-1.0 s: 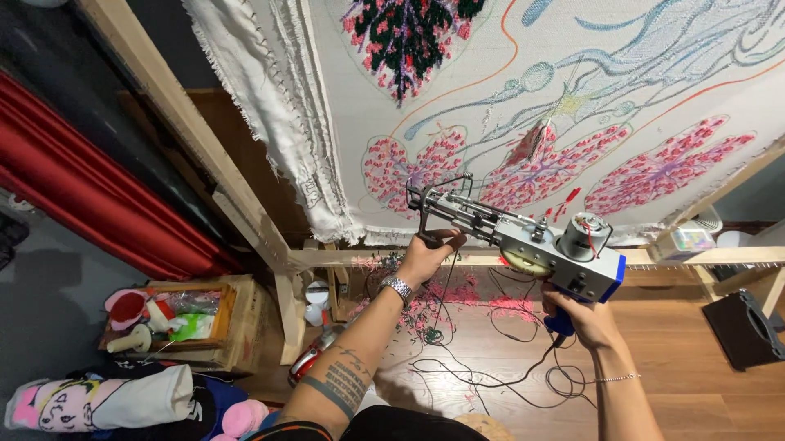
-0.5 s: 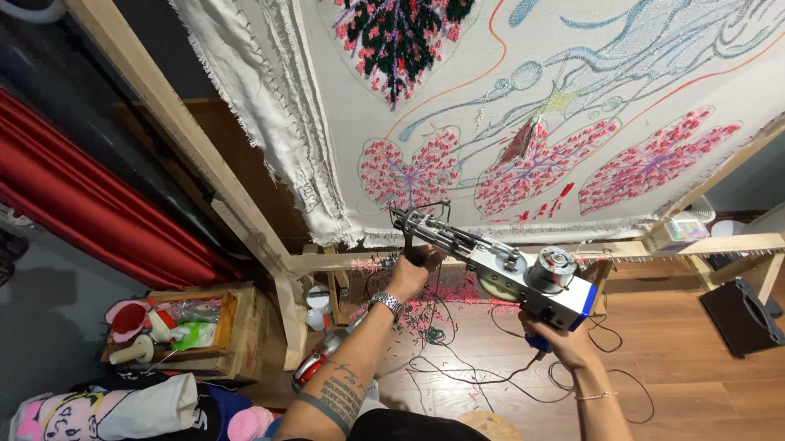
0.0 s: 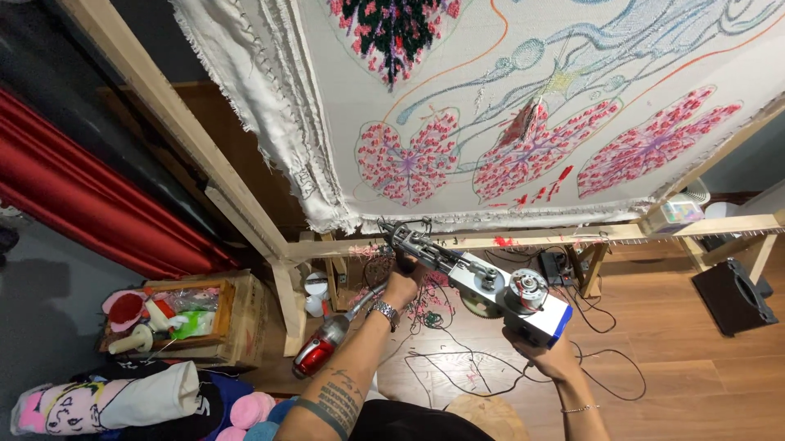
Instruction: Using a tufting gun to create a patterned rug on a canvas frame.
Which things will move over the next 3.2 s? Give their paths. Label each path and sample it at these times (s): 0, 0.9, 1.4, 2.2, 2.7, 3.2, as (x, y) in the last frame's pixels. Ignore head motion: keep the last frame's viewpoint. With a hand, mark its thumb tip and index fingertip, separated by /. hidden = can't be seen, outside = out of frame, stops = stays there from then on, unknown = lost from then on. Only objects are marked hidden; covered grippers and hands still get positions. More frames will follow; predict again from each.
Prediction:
silver and blue tufting gun: (483, 284) (498, 284) (500, 265) (481, 232) (473, 236) (479, 259)
left hand: (429, 260)/(429, 261) (440, 256)/(443, 250) (440, 249)/(436, 256) (418, 217)/(422, 226) (431, 192)/(433, 194) (440, 212)/(448, 199)
right hand: (507, 335)/(513, 320) (516, 337)/(522, 331) (527, 325)/(525, 310) (508, 294)/(514, 282) (439, 161)/(434, 159) (434, 167)/(439, 172)

